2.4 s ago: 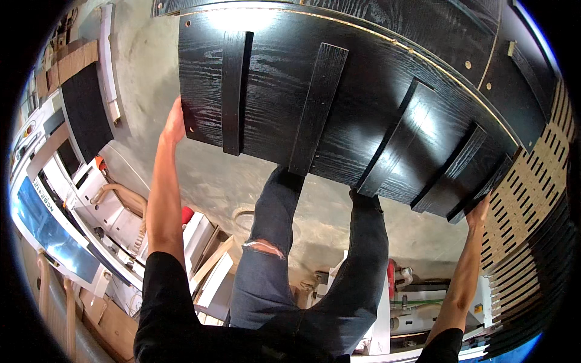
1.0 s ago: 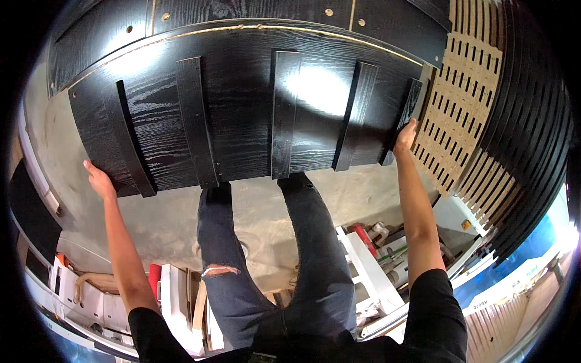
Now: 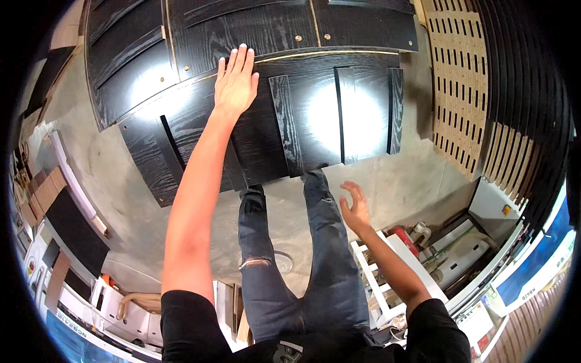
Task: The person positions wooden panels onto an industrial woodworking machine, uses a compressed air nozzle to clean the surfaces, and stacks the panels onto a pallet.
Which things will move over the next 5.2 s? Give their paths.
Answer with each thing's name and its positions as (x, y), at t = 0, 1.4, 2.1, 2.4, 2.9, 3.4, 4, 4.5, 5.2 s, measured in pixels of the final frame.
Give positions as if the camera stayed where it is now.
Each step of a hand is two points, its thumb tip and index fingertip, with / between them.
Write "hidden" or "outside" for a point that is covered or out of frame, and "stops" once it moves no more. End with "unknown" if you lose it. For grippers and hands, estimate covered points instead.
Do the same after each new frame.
black panel with five battens: (281, 123) (277, 117) (270, 124) (262, 118) (231, 127) (227, 139) (220, 131) (251, 120) (251, 120)
left hand: (253, 73)/(249, 51) (228, 78)/(226, 53) (229, 84)/(226, 60) (175, 82)/(171, 63) (158, 107)/(154, 88) (165, 106)/(157, 87) (162, 106)/(151, 87) (167, 106)/(159, 86) (220, 256)/(219, 247)
right hand: (344, 197)/(345, 185) (353, 239)/(351, 233) (366, 212)/(362, 205) (344, 202)/(340, 195) (185, 104)/(176, 76) (198, 109)/(189, 77) (190, 113)/(184, 76) (254, 177)/(254, 148) (335, 276)/(337, 265)

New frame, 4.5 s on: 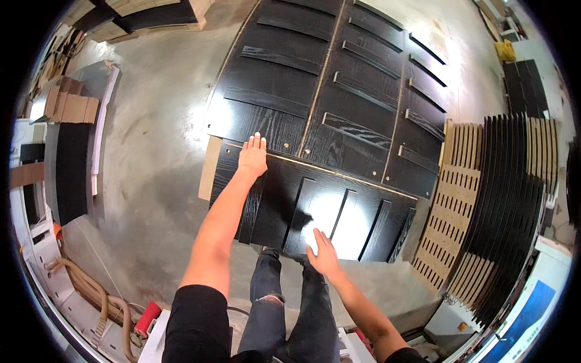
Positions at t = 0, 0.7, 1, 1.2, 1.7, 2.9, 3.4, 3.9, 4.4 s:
left hand: (261, 158)/(262, 138) (222, 295)/(222, 287) (210, 311)/(208, 303) (214, 312)/(212, 299) (191, 316)/(192, 312) (131, 312)/(135, 310) (119, 305)/(122, 304) (95, 301)/(97, 298) (72, 283)/(74, 282)
right hand: (308, 247)/(316, 227) (322, 340)/(323, 333) (319, 339)/(319, 332) (311, 338)/(310, 332) (307, 348)/(305, 342) (143, 244)/(150, 251) (72, 206)/(78, 207) (75, 233)/(80, 233) (38, 218)/(41, 217)

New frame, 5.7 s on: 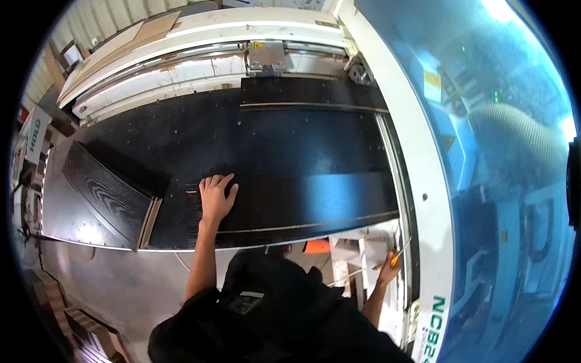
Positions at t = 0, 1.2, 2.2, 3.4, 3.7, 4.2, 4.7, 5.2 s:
yellow air blow gun: (395, 260) (394, 246) hidden hidden hidden hidden (392, 266) (392, 266)
narrow black board: (313, 93) (301, 108) (273, 128) (161, 179) (125, 216) (114, 194) (109, 197) (102, 191)
narrow black board: (304, 201) (304, 201) (304, 201) (304, 201) (304, 201) (304, 201) (286, 191) (307, 116)
left hand: (232, 186)/(230, 175) (286, 130)/(285, 112) (209, 152)/(191, 141) (140, 180)/(122, 172) (141, 207)/(123, 203) (119, 187)/(106, 185) (134, 183)/(117, 173) (233, 147)/(233, 129)
right hand: (391, 251)/(392, 250) (385, 240)/(385, 246) (355, 127)/(362, 121) (266, 149)/(265, 152) (235, 202)/(233, 205) (280, 212)/(275, 195) (302, 225)/(297, 205) (302, 139)/(305, 123)

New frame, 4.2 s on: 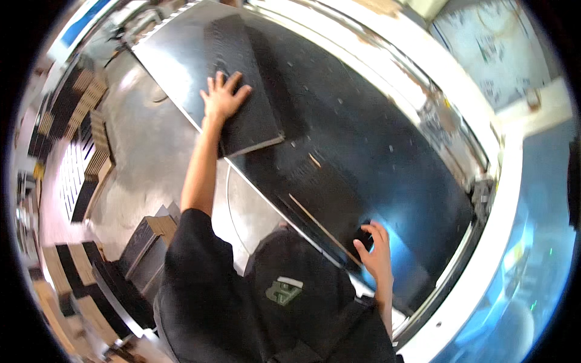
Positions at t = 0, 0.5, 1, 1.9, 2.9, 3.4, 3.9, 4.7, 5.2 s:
narrow black board: (240, 91) (236, 90) (234, 80) stops
narrow black board: (352, 224) (369, 232) (427, 191) (446, 182) (444, 180) (444, 177) (451, 186) hidden hidden
left hand: (250, 91)/(238, 76) (268, 102)/(260, 79) (366, 158)/(378, 145) (403, 156)/(410, 145) (406, 160)/(404, 133) (403, 158)/(402, 131) (391, 189)/(396, 171) (133, 224)/(138, 215) (51, 197)/(54, 192)
right hand: (357, 242)/(365, 228) (356, 263)/(368, 247) (413, 204)/(425, 194) (442, 201)/(456, 211) (439, 200)/(456, 211) (439, 198)/(456, 207) (454, 206)/(458, 212) (178, 218)/(171, 211) (122, 159)/(120, 158)

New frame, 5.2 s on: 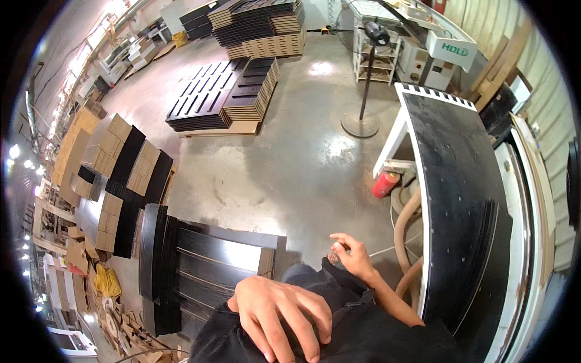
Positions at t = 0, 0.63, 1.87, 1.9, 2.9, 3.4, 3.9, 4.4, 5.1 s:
left hand: (265, 359)/(285, 361) (222, 73)/(240, 69) outside outside outside outside outside outside outside
right hand: (335, 245)/(331, 236) (306, 115)/(303, 114) (287, 27)/(286, 28) (289, 25)/(287, 27) outside outside outside outside outside

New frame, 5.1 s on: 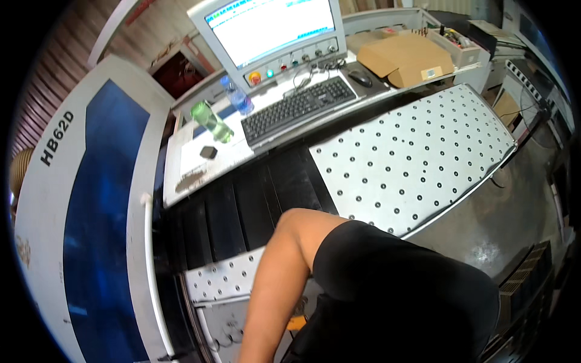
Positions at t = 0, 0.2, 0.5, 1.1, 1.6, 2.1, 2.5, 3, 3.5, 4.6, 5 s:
black air blow gun with coiled hose: (167, 358) (172, 349) (179, 337) (193, 312) (278, 270) (285, 267) (254, 281) (263, 284) (309, 248) (268, 306) (270, 322)
black panel with five battens: (243, 209) (243, 209) (243, 209) (243, 209) (243, 209) (243, 209) (243, 209) (249, 215) (282, 227) (269, 245) (269, 247)
left hand: outside/(194, 361) outside/(155, 350) (162, 355)/outside (198, 308)/(195, 305) (282, 273)/(284, 279) (292, 267)/(295, 275) (262, 280)/(267, 288) (270, 283)/(276, 288) (317, 249)/(316, 259) (272, 306)/(275, 310) (273, 325)/(276, 326)
right hand: outside outside (212, 280)/(210, 278) (236, 295)/(234, 292) (294, 242)/(293, 239) (309, 227)/(306, 223) (286, 218)/(283, 208) (277, 218)/(277, 198) (325, 242)/(321, 223) (296, 229)/(291, 220) (291, 230)/(287, 218)

